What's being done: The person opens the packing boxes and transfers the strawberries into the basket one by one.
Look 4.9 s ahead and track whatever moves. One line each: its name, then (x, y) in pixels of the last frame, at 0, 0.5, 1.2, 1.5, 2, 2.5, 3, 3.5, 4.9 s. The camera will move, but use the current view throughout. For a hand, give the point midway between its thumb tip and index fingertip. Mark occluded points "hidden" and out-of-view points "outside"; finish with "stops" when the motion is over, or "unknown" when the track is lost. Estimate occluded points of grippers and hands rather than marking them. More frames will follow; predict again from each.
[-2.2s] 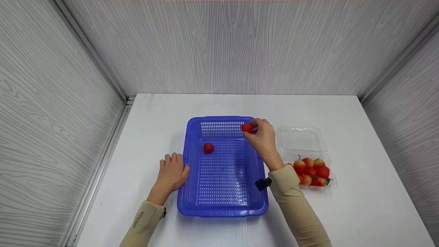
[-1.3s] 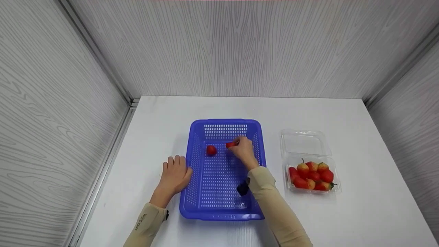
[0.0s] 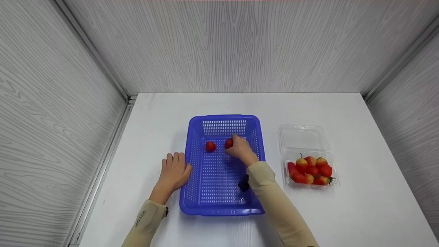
long red and yellow strawberry: (301, 165) (301, 165) (301, 165) (301, 165) (301, 165) (301, 165) (300, 163) (302, 163) (279, 135)
right hand: (226, 141) (226, 132) (269, 132) (285, 138) (301, 156) (300, 162) (297, 160) (299, 159) (277, 130)

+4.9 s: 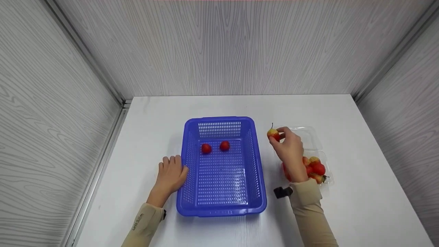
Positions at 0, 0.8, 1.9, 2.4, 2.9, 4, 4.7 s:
long red and yellow strawberry: (274, 135) (247, 132) (237, 143) (234, 147) (234, 147) (239, 149) (239, 149)
right hand: (271, 131) (243, 128) (235, 141) (233, 146) (233, 146) (240, 133) (277, 142)

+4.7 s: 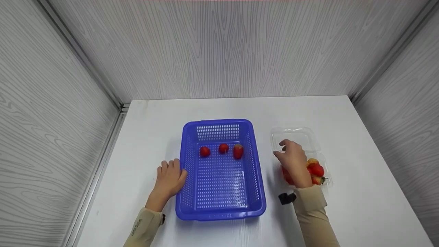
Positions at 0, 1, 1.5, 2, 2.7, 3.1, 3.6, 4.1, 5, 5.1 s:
round red strawberry with green leaves: (290, 180) (291, 179) (291, 178) (293, 178) (291, 168) (290, 163) (279, 152) (259, 146) (221, 149) (216, 151)
right hand: (275, 145) (282, 168) (284, 169) (286, 175) (284, 165) (285, 159) (273, 147) (253, 142) (214, 148) (210, 150)

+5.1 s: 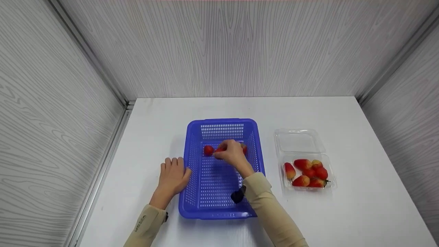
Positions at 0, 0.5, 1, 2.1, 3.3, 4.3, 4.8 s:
round red strawberry with green leaves: (220, 150) (212, 163) (211, 164) (216, 164) stops
right hand: (214, 149) (205, 158) (205, 159) (210, 153) (263, 134) (299, 159) (296, 161)

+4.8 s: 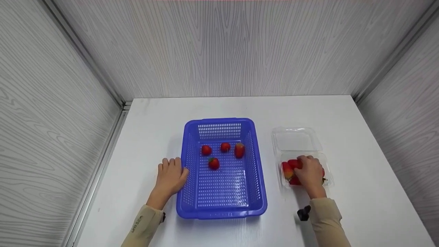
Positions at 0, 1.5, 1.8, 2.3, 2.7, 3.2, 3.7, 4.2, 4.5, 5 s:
long red and yellow strawberry: (296, 164) (281, 146) (267, 141) (237, 144) (232, 152) (228, 159) (227, 161) stops
right hand: (294, 160) (277, 143) (262, 138) (234, 141) (228, 149) (227, 154) (225, 158) (225, 160) (226, 156) (227, 149)

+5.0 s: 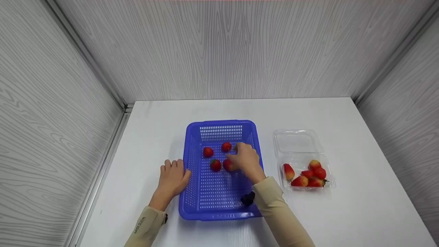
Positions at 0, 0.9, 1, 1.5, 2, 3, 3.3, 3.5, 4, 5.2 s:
long red and yellow strawberry: (288, 172) (288, 172) (288, 172) (288, 172) (288, 171) (289, 169) (290, 168) (292, 165) (294, 161) (256, 152)
right hand: (229, 151) (268, 140) (274, 142) (285, 155) (285, 165) (285, 167) (286, 165) (287, 162) (289, 158) (250, 149)

